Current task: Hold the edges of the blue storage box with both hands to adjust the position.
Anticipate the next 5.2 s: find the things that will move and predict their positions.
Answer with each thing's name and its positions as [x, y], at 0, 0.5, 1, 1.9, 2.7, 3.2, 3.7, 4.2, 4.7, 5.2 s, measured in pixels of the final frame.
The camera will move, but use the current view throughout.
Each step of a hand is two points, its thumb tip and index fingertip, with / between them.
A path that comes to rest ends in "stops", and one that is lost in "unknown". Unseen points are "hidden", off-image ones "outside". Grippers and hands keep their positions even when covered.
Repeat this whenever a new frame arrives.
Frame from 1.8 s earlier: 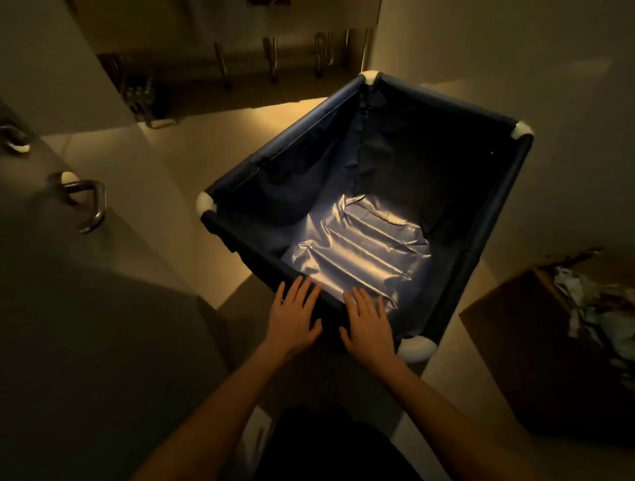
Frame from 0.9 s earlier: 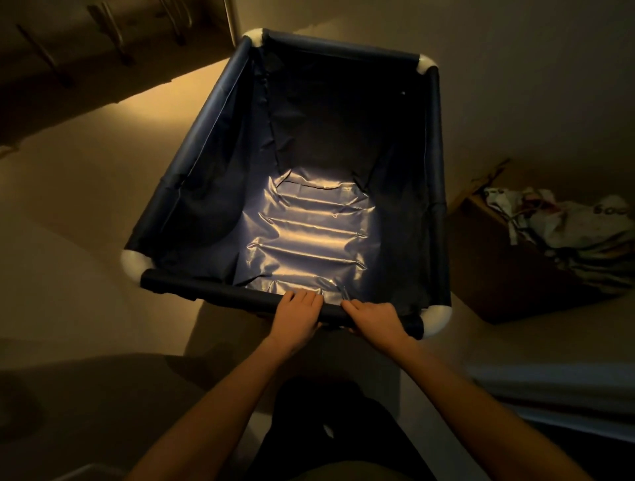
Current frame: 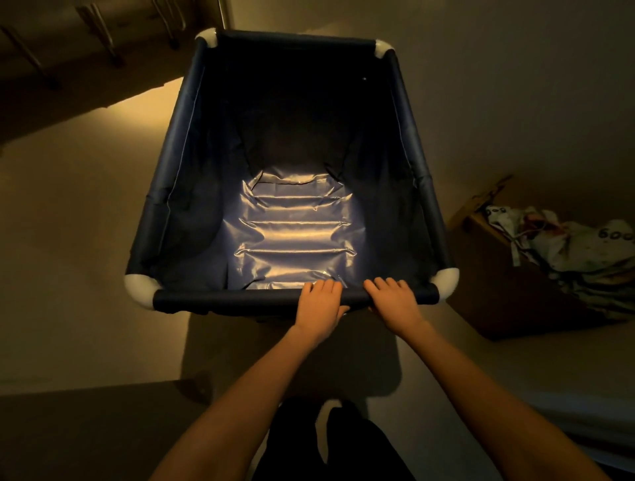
blue fabric storage cart: [294, 177] [278, 166] [270, 150] [257, 143] [236, 134] [227, 114] [233, 101] [228, 92] [209, 93] [218, 88]
left hand: [349, 300]/[340, 281] [271, 296]/[266, 277] [237, 284]/[231, 270] [176, 217]/[183, 212] [148, 204]/[167, 197] [149, 176]/[173, 174] [153, 154]/[175, 152] [158, 148]/[173, 139] [141, 172]/[153, 159] [150, 142]/[165, 135]
right hand: [377, 312]/[375, 294] [299, 303]/[308, 282] [222, 269]/[235, 258] [200, 212]/[215, 210] [157, 204]/[177, 213] [143, 188]/[162, 205] [153, 174]/[170, 195] [155, 161]/[172, 182] [143, 177]/[162, 203] [151, 156]/[169, 176]

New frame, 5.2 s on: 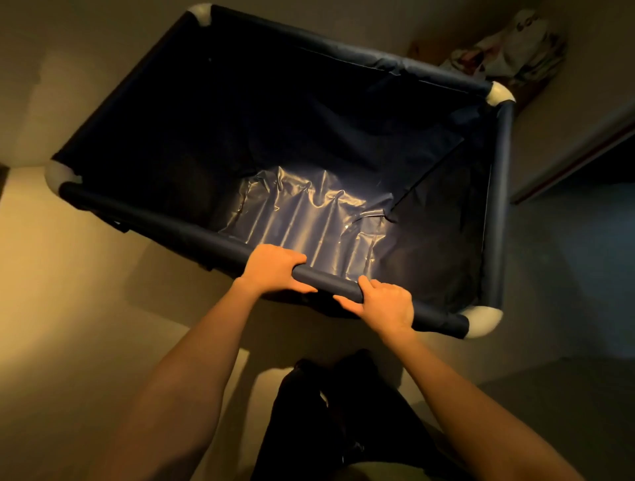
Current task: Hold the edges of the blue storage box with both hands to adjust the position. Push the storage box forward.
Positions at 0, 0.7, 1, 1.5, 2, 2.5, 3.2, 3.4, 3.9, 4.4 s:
blue fabric storage cart: [308, 169] [252, 170] [226, 184] [200, 205] [214, 205] [283, 189] [324, 166] [341, 154] [379, 125] [373, 132]
left hand: [317, 287]/[293, 270] [288, 290]/[266, 277] [291, 305]/[265, 295] [294, 317]/[275, 305] [299, 316]/[284, 301] [373, 239]/[355, 239] [417, 197]/[396, 202] [420, 176]/[398, 185] [461, 156]/[432, 169] [445, 155]/[419, 155]
right hand: [340, 294]/[364, 289] [311, 298]/[337, 285] [314, 302]/[340, 291] [321, 313]/[336, 291] [325, 311]/[333, 293] [406, 193]/[392, 181] [427, 167]/[410, 158] [431, 147]/[411, 143] [456, 129]/[429, 132] [439, 133]/[415, 131]

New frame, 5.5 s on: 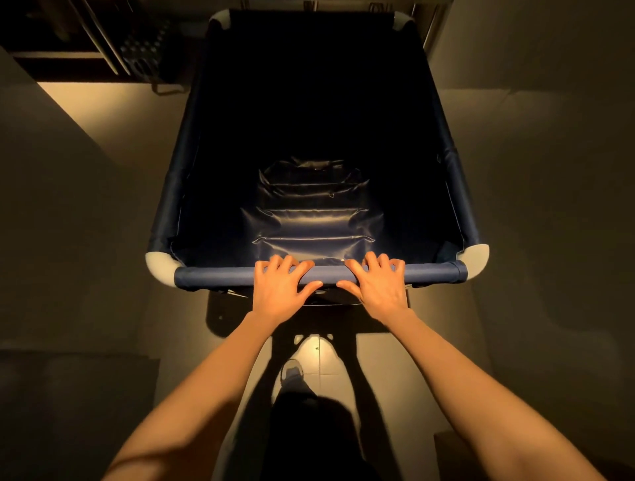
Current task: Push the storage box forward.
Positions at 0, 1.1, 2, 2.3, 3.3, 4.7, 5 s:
blue fabric storage cart: [314, 157] [311, 64] [286, 32] [285, 39] [356, 97] [333, 32] [323, 22]
left hand: [319, 279]/[308, 264] [318, 166]/[302, 168] [337, 112]/[324, 114] [349, 115]/[335, 122] [426, 182]/[407, 179] [366, 111]/[347, 119] [360, 96]/[339, 105]
right hand: [340, 281]/[353, 265] [337, 169]/[346, 161] [351, 109]/[355, 109] [361, 111]/[360, 109] [440, 177]/[434, 166] [377, 113]/[380, 114] [369, 100]/[372, 98]

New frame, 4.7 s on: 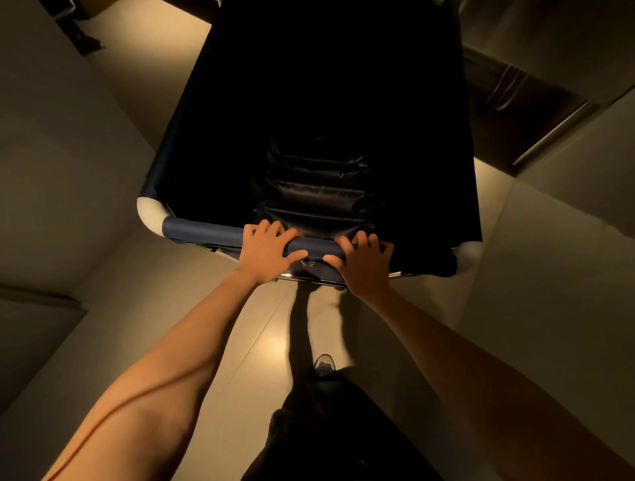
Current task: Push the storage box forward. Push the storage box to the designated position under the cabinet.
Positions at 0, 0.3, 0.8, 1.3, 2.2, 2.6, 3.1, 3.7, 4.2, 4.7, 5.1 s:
blue fabric storage cart: [322, 127] [325, 106] [322, 68] [309, 17] outside outside outside outside outside outside outside
left hand: [306, 248]/[296, 233] [316, 221]/[304, 209] [322, 178]/[312, 167] [329, 123]/[314, 125] [321, 71]/[309, 70] [317, 54]/[303, 54] [302, 30]/[288, 32] [264, 2]/[251, 5] outside outside outside
right hand: [327, 253]/[344, 247] [335, 227]/[351, 220] [345, 187]/[357, 174] [346, 126]/[354, 124] [340, 63]/[342, 67] [332, 39]/[333, 47] [313, 5]/[313, 24] outside outside outside outside

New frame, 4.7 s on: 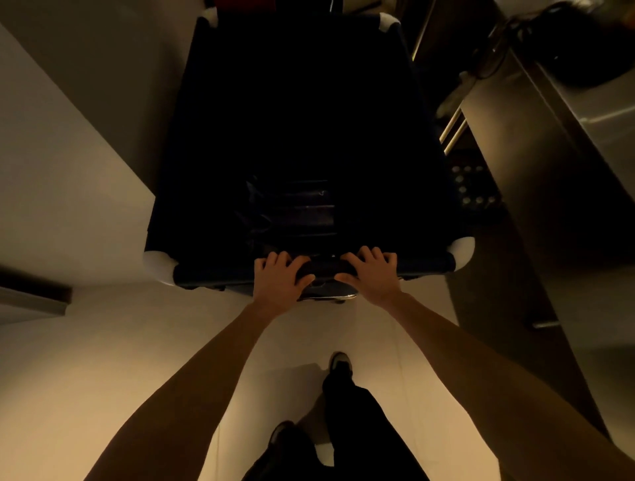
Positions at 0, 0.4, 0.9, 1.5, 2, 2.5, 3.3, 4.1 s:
blue fabric storage cart: [303, 154] [304, 129] [297, 101] [291, 63] [290, 53] [287, 79] [296, 100] [282, 49]
left hand: [311, 273]/[303, 257] [316, 240]/[303, 233] [310, 203]/[301, 193] [299, 160]/[292, 152] [294, 142]/[289, 133] [303, 172]/[296, 163] [309, 200]/[297, 194] [295, 136]/[288, 128]
right hand: [336, 272]/[346, 257] [339, 237]/[345, 228] [332, 201]/[337, 189] [319, 159]/[326, 151] [315, 143]/[322, 136] [324, 174]/[331, 163] [329, 200]/[338, 198] [314, 136]/[323, 131]

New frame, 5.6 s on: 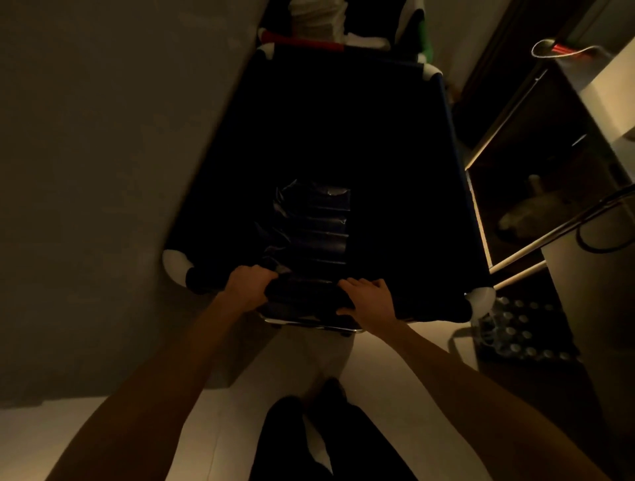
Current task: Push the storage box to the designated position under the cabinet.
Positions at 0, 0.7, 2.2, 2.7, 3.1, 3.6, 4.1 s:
blue fabric storage cart: [335, 186] [323, 188] [331, 195] [331, 199] [329, 195] [327, 193] [326, 201]
left hand: [274, 292]/[278, 280] [266, 304]/[272, 291] [326, 302]/[324, 278] [327, 308]/[330, 278] [324, 296]/[326, 274] [331, 302]/[325, 283] [334, 299]/[327, 278]
right hand: [336, 307]/[336, 280] [330, 315]/[330, 285] [378, 309]/[380, 286] [370, 309]/[378, 280] [368, 301]/[367, 281] [366, 308]/[366, 287] [365, 301]/[365, 282]

